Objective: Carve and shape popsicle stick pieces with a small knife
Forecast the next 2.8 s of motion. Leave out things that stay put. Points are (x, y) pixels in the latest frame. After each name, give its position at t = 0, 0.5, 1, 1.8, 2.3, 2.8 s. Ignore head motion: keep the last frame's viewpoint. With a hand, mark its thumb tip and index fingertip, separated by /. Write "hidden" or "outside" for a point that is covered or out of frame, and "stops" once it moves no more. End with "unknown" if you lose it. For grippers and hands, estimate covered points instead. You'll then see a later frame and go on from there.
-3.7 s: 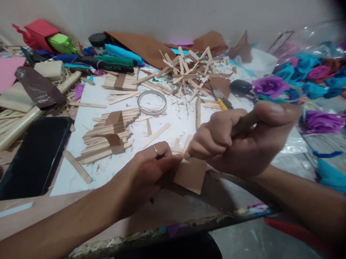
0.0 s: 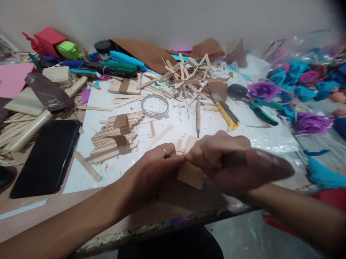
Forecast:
small carving knife with dark handle: (231, 158) (229, 152) (250, 120) (243, 143) hidden hidden
left hand: (179, 162)/(171, 167) (179, 159)/(174, 171) (180, 165)/(184, 167) (184, 167)/(181, 168) (183, 165)/(184, 168) (180, 157)/(179, 170)
right hand: (254, 132)/(229, 164) (241, 137)/(220, 163) (325, 76)/(255, 139) (274, 126)/(240, 159) unknown

